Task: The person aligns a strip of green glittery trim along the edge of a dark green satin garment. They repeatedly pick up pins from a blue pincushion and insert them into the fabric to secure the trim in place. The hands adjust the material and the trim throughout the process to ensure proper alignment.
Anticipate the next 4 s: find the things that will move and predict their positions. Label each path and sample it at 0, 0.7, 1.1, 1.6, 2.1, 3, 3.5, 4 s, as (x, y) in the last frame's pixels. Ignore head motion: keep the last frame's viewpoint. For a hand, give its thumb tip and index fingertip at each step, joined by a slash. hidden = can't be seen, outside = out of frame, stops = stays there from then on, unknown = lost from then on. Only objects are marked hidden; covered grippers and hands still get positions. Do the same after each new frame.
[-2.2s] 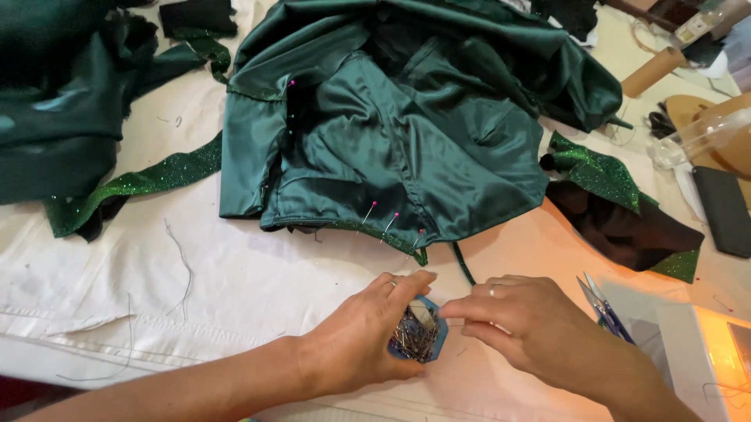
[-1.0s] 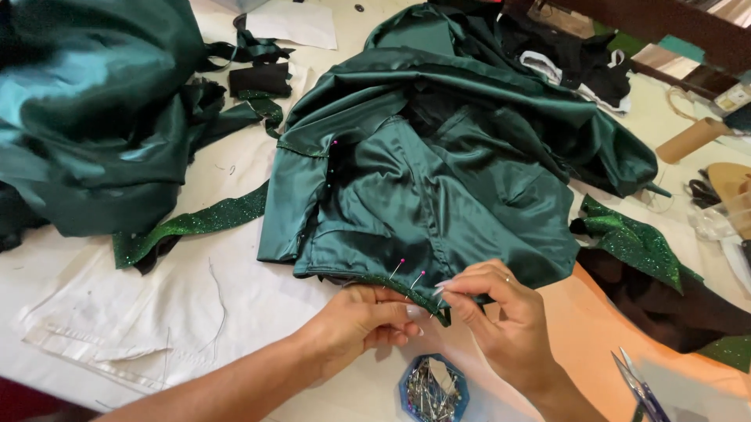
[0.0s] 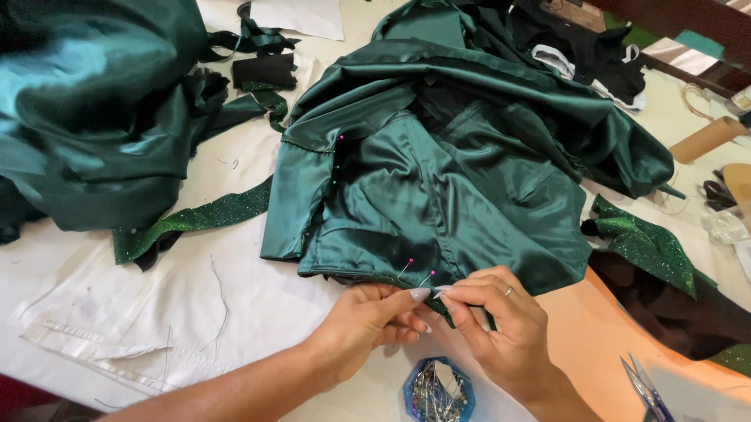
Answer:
green glittery edge trim: (401, 282) (403, 284) (398, 283) (401, 289) (402, 291) (403, 295) stops
ball-head sewing pin: (437, 294) (440, 292) (436, 298) (440, 299) (440, 302) (442, 309) (439, 311) hidden
left hand: (424, 293)/(427, 311) (429, 303)/(421, 313) (433, 305)/(422, 321) (433, 311)/(426, 319) (433, 312)/(424, 322) (441, 321)/(439, 323) (436, 321)/(439, 327) (439, 321)/(434, 313)
right hand: (450, 300)/(447, 295) (449, 292)/(451, 290) (447, 294)/(444, 290) (444, 291)/(436, 284) (445, 296)/(437, 291) (449, 299)/(442, 306) (446, 299)/(443, 307) (438, 307)/(443, 317)

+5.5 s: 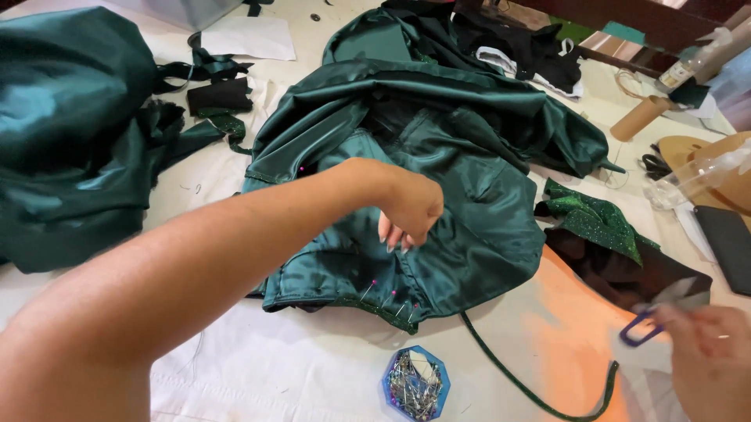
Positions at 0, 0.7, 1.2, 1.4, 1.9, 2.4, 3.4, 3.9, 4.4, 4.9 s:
dark green satin garment: (422, 158) (405, 149) (406, 147) (408, 145) (399, 177) (399, 177) (398, 187) (402, 190) (397, 189) (391, 184)
green glittery edge trim: (368, 307) (368, 307) (368, 307) (368, 307) (368, 307) (368, 307) (380, 313) (386, 313) (381, 312) (353, 314)
blue-handled thread snips: (657, 312) hidden hidden hidden (584, 325) (572, 322) (564, 336) (558, 346) stops
left hand: (412, 237)/(404, 244) (402, 206)/(407, 220) (421, 205)/(416, 217) (424, 207)/(422, 214) (103, 394)/(38, 388) (25, 387)/outside (296, 303)/(304, 302) (310, 308)/(315, 314) (311, 312)/(327, 304) (313, 310)/(322, 327)
right hand: (660, 312)/(681, 319) (429, 266)/(461, 264) (427, 252)/(454, 252) (427, 252)/(455, 256) (575, 325)/(588, 327) (568, 332)/(583, 321) (464, 337)/(453, 301) unknown

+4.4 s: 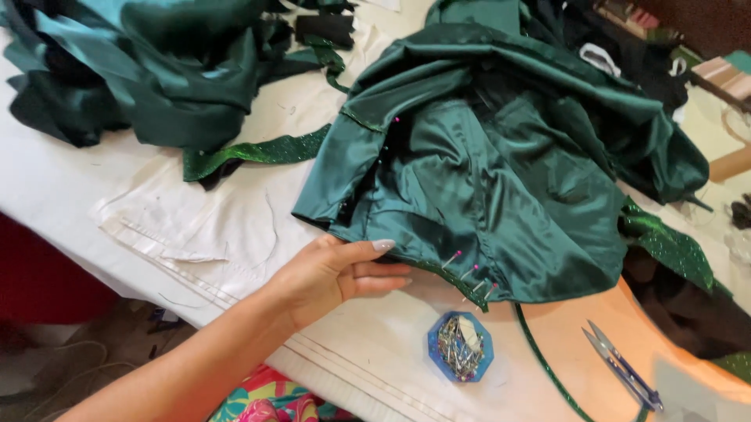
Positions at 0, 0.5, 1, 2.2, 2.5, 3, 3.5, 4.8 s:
green glittery edge trim: (444, 273) (419, 266) hidden hidden hidden (443, 280) (445, 277) (431, 266)
left hand: (387, 250)/(398, 250) (392, 248)/(395, 267) (393, 250)/(389, 268) (393, 258)/(364, 267) (392, 259)/(363, 267) (391, 259)/(390, 250) (407, 267)/(390, 254) (399, 262)/(408, 245)
right hand: (179, 378)/(188, 323) (406, 268)/(419, 261) (399, 270)/(409, 269) (399, 274)/(405, 271) (401, 266)/(404, 268) (403, 262)/(409, 259) (409, 261)/(416, 256) (411, 257)/(421, 250)

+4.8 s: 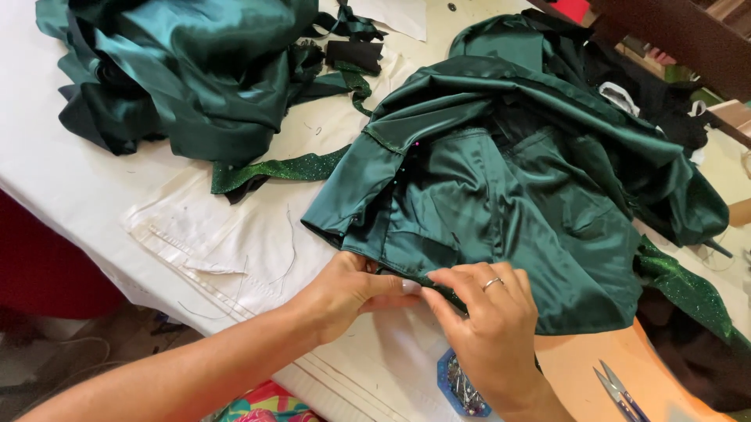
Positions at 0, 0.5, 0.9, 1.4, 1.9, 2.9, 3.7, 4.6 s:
left hand: (414, 287)/(423, 271) (411, 266)/(409, 281) (409, 270)/(413, 283) (413, 271)/(409, 286) (407, 272)/(410, 273) (419, 294)/(414, 278) (421, 288)/(403, 285) (424, 289)/(425, 288)
right hand: (426, 283)/(437, 276) (422, 283)/(437, 280) (419, 285)/(433, 283) (420, 288)/(429, 289) (424, 290)/(445, 278) (421, 285)/(454, 271) (420, 276)/(449, 248) (430, 309)/(450, 295)

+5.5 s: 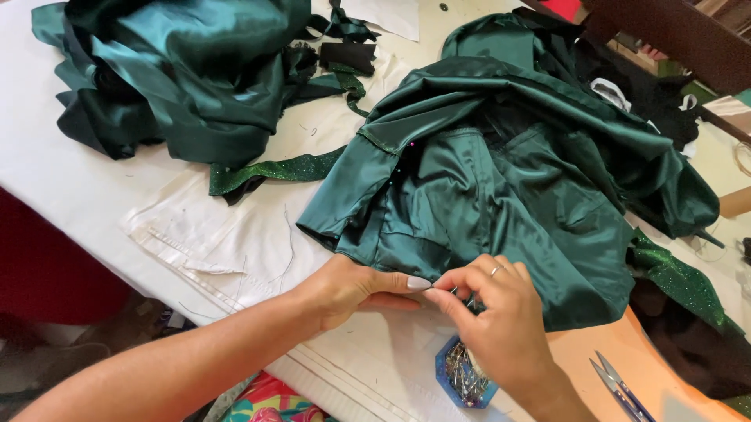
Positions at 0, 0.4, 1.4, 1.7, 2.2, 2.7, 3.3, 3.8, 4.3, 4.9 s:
green glittery edge trim: hidden hidden (454, 298) (455, 296) (455, 297) (456, 299) (450, 294) (444, 285) (449, 289) (454, 293)
right hand: (429, 293)/(441, 293) (426, 282)/(433, 286) (432, 277)/(433, 269) (434, 273)/(434, 266) (426, 283)/(432, 282) (432, 280)/(436, 270) (446, 264)/(437, 257) (440, 294)/(447, 286) (440, 286)/(446, 288) (448, 276)/(452, 263)

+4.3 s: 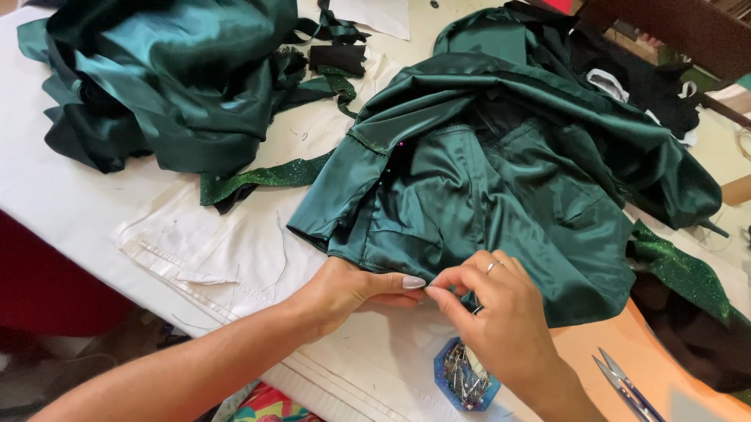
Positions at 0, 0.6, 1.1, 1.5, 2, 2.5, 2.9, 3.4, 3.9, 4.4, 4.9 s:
dark green satin garment: (502, 173) (496, 178) (495, 187) (496, 186) (494, 188) (495, 187) (495, 184) (491, 176) stops
ball-head sewing pin: hidden hidden hidden hidden (529, 375) (529, 375) (501, 342) (467, 302) (434, 263) (432, 271) (431, 280)
right hand: (433, 288)/(440, 289) (441, 277)/(445, 264) (508, 372)/(502, 362) (482, 349)/(488, 351) (503, 364)/(511, 367) (542, 397)/(550, 390) (527, 386)/(530, 392) (518, 312)/(518, 286) (458, 265)/(447, 262) (443, 277)/(450, 282) (439, 273)/(446, 277)

